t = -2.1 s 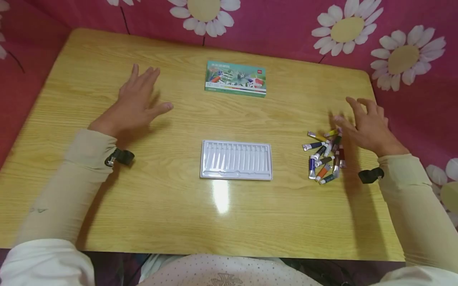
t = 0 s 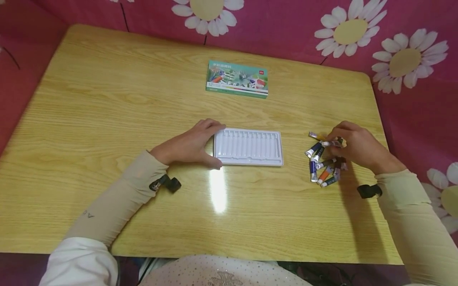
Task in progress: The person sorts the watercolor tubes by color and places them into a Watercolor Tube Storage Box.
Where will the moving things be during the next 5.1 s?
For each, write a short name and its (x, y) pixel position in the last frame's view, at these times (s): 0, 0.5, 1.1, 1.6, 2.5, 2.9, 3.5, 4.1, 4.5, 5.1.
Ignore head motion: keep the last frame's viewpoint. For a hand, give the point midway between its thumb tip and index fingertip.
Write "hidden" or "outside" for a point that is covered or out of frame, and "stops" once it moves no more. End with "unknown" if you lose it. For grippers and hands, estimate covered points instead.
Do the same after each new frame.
white paint tube: (330, 144) (318, 137) (295, 133) (272, 129) (236, 127) (231, 128) (223, 138) (222, 141) stops
right hand: (327, 146) (315, 138) (293, 134) (270, 130) (235, 125) (231, 127) (223, 137) stops

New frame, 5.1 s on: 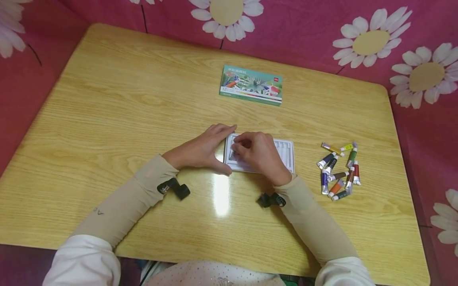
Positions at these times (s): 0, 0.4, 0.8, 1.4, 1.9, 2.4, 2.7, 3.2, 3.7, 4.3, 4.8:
right hand: (235, 144) (236, 144) (242, 140) (266, 133) (291, 134) (324, 135) (334, 136) (350, 142) (343, 149) (337, 150) (337, 148)

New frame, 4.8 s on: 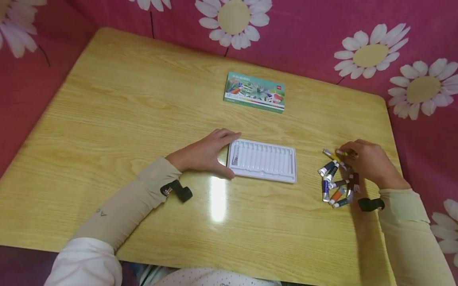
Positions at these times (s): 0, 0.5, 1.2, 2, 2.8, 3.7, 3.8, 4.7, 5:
lemon yellow paint tube: (344, 153) (341, 147) (322, 132) (291, 129) (270, 133) (248, 146) (247, 147) (241, 150) (241, 150)
right hand: (338, 155) (332, 148) (317, 134) (288, 128) (268, 132) (248, 144) (247, 145) (242, 149) (242, 149)

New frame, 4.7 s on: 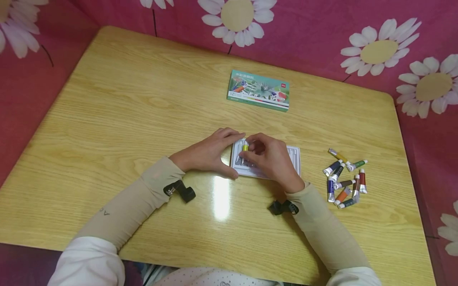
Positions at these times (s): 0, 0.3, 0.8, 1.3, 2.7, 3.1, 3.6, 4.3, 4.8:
right hand: (246, 149) (246, 149) (245, 149) (247, 149) (253, 147) (275, 137) (302, 140) (334, 152) (332, 155)

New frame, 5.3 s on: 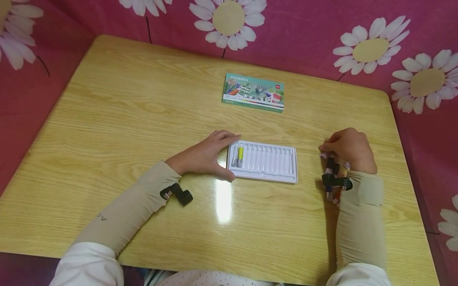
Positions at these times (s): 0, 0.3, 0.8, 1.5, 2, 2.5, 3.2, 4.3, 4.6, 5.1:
ochre yellow paint tube: (327, 149) (326, 147) (325, 139) (318, 131) (301, 131) (281, 137) (270, 139) (248, 151) stops
right hand: (321, 148) (320, 144) (322, 138) (313, 130) (298, 131) (278, 137) (267, 140) (246, 150) stops

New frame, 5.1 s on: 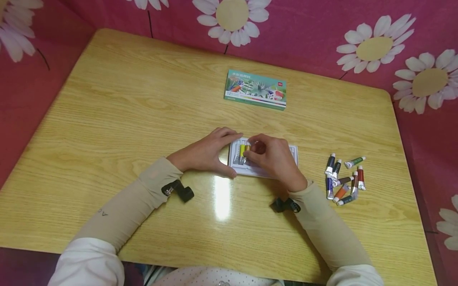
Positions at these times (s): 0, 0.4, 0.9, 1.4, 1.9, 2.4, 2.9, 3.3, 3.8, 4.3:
right hand: (249, 148) (250, 149) (249, 148) (249, 149) (250, 150) (252, 149) (265, 144) (286, 149) (316, 159) (337, 187)

